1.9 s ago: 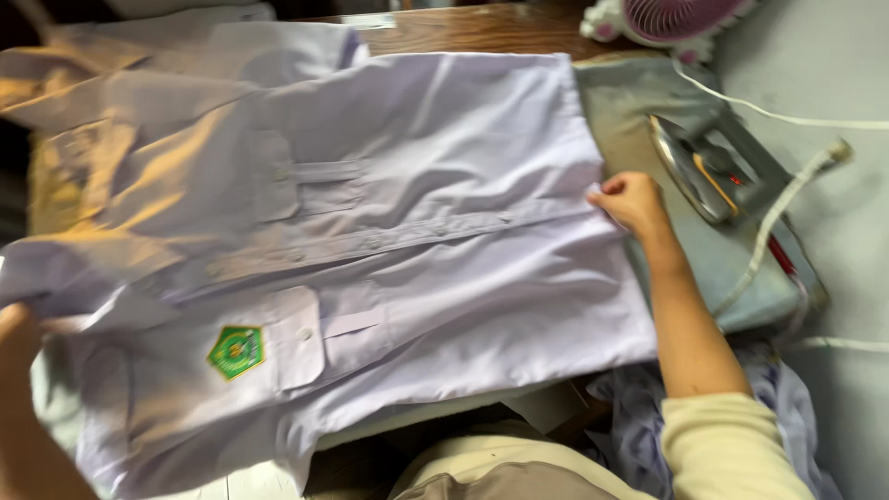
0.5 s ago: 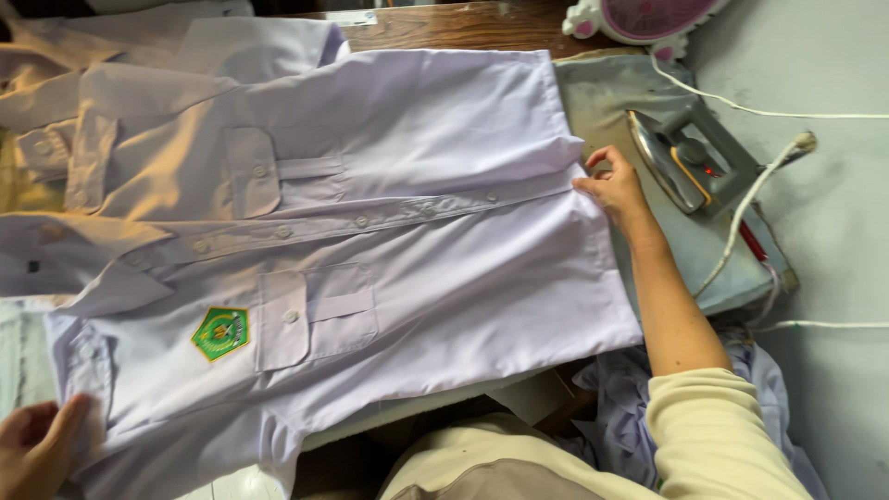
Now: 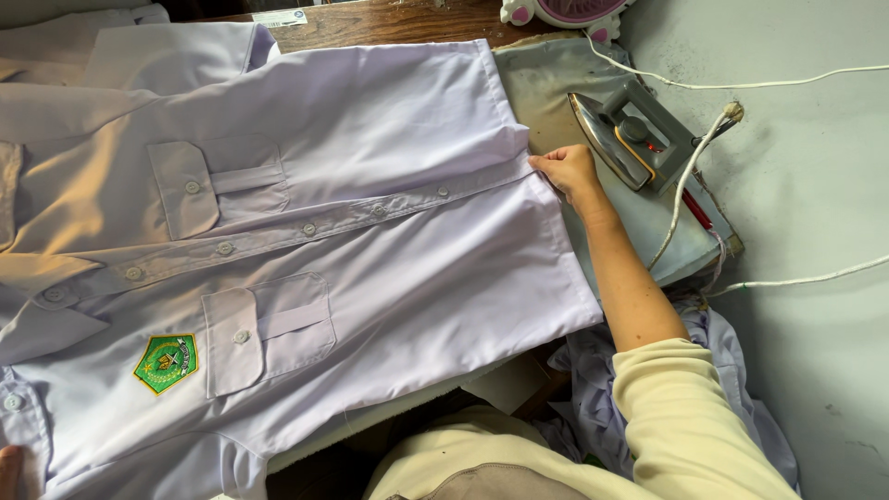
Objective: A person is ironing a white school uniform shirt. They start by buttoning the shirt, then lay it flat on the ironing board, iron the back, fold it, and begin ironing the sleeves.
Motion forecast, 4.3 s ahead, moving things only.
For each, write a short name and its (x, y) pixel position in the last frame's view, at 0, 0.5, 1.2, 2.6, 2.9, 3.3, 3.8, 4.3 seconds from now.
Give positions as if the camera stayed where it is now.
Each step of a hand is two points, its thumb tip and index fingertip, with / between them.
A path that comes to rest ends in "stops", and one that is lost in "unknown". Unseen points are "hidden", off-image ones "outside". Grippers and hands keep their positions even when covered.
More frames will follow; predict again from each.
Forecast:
white uniform shirt with green badge: (278, 236) (273, 242) (327, 239) (368, 498) (232, 363) (311, 290) (252, 287) (299, 227)
right hand: (531, 169)/(538, 173) (527, 179)/(539, 176) (543, 185)/(526, 183) (723, 305)/(685, 308) (564, 177)/(551, 173) (526, 161)/(516, 138) (480, 266)/(475, 233) outside

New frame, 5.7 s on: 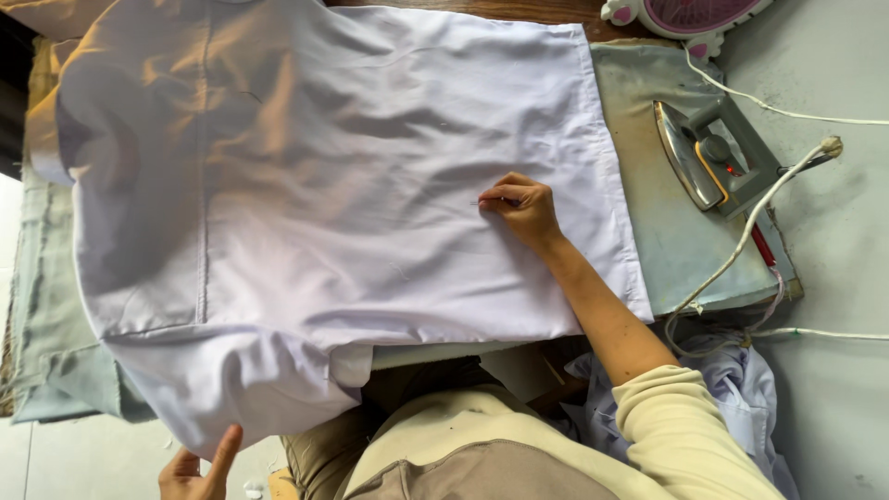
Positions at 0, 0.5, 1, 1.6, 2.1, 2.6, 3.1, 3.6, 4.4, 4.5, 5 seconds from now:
white uniform shirt with green badge: (354, 187) (340, 205) (346, 210) (346, 194) stops
left hand: (239, 436)/(237, 444) outside (285, 446)/(278, 412) unknown
right hand: (482, 209)/(482, 206) (534, 393)/(537, 401) (398, 293)/(408, 281) (556, 418)/(557, 422) (272, 141)/(286, 131) (271, 91)/(273, 95) (240, 63)/(250, 54) (229, 53)/(240, 59) (562, 419)/(536, 416) (571, 416)/(570, 423) (439, 141)/(442, 132)

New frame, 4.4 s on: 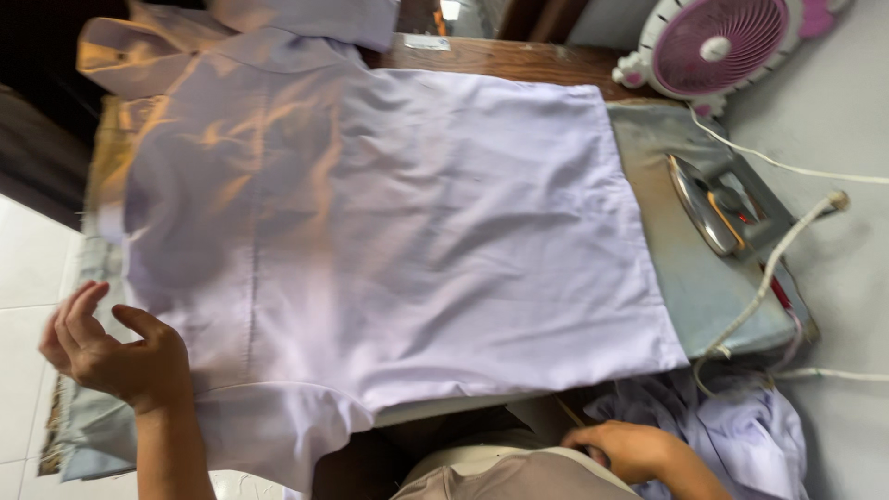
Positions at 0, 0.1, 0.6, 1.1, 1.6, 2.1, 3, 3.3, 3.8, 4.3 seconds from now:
white uniform shirt with green badge: (389, 236) (389, 236) (389, 236) (400, 246) (410, 242) (397, 266) (360, 252) (361, 254) (361, 246) (370, 242)
grey electric iron: (725, 206) (725, 206) (725, 206) (725, 206) (725, 206) (716, 183) (243, 298) (230, 307) (306, 334) (240, 279)
left hand: (135, 323)/(112, 294) (230, 317)/(194, 279) (392, 427)/(371, 389) (355, 465)/(399, 422) (450, 394)/(447, 331) (167, 382)/(160, 415) (136, 424)/(145, 446) stops
right hand: (601, 469)/(575, 466) (609, 466)/(609, 474) (474, 196)/(477, 187) (616, 373)/(604, 376) (730, 255)/(744, 276) (719, 149)/(729, 174) (169, 361)/(199, 302) (147, 371)/(181, 311) (211, 399)/(266, 340) (143, 318)/(197, 272)

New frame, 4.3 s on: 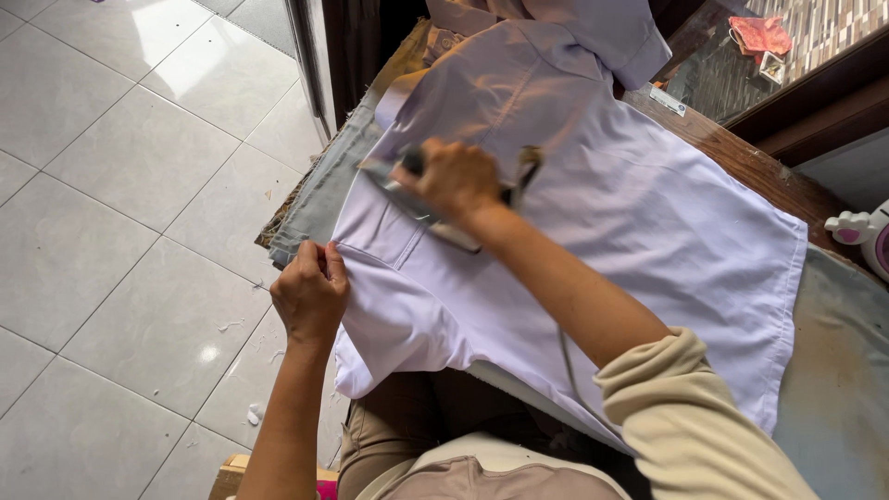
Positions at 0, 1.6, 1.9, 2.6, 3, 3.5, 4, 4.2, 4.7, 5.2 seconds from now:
grey electric iron: (438, 197) (856, 428) (864, 434) (853, 457) (840, 414) (456, 230) (407, 241) (384, 225) (433, 192) (440, 222)
right hand: (390, 182)/(433, 173) (845, 421)/outside (848, 432)/outside (861, 418)/outside (848, 376)/(878, 405) (411, 215)/(455, 209) (357, 228)/(408, 221) (338, 212)/(384, 200) (397, 199)/(433, 172) (403, 231)/(440, 205)

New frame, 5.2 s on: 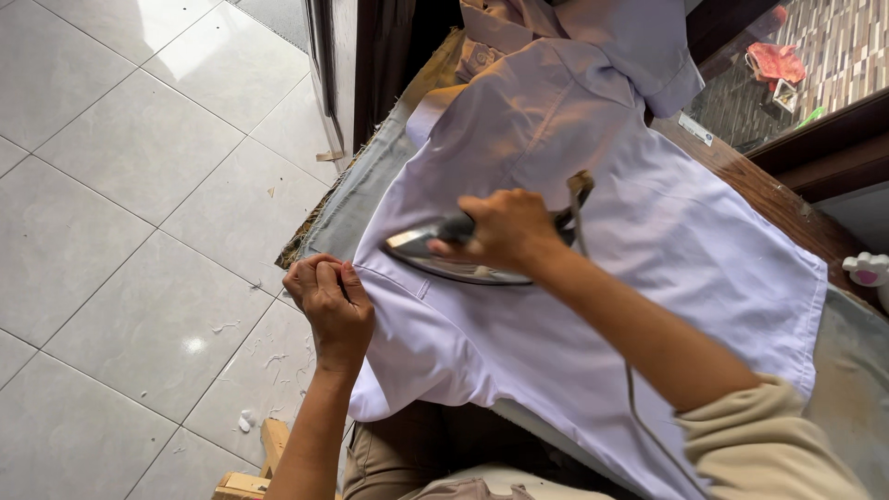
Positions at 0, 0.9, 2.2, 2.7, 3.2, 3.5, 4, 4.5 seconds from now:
white uniform shirt with green badge: (576, 264) (559, 275) (523, 258) (557, 265) (560, 264) (567, 267) (577, 271) (580, 264)
grey electric iron: (472, 250) (670, 413) (750, 402) (629, 320) (546, 260) (503, 243) (484, 287) (447, 269)
left hand: (347, 271)/(347, 291) (424, 212)/(389, 206) (374, 158)/(371, 151) (395, 158)/(400, 153) (398, 157)/(400, 152) (395, 160)/(390, 161) (356, 267)/(349, 274) (360, 279)/(351, 283)
right hand: (436, 260)/(474, 233) (649, 413)/(684, 415) (710, 398)/(760, 403) (589, 326)/(634, 319) (503, 249)/(531, 242) (459, 229)/(496, 220) (442, 271)/(482, 264) (407, 264)/(447, 247)

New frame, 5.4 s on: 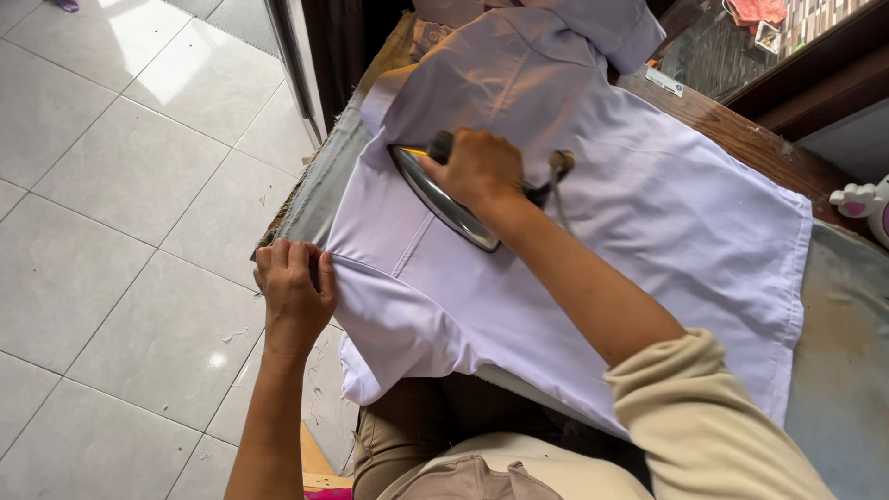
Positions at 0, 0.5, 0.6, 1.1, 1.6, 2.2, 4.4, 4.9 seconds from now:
white uniform shirt with green badge: (556, 229) (556, 234) (553, 230) (553, 224) (555, 225) (553, 227) (577, 225) (577, 225)
grey electric iron: (456, 187) (418, 214) (403, 215) (374, 190) (446, 275) (459, 237) (777, 331) (669, 312)
right hand: (417, 166)/(460, 164) (373, 206)/(414, 188) (368, 225)/(397, 192) (323, 180)/(368, 163) (408, 274)/(460, 258) (420, 222)/(470, 214) (738, 313)/(778, 324) (628, 311)/(653, 303)

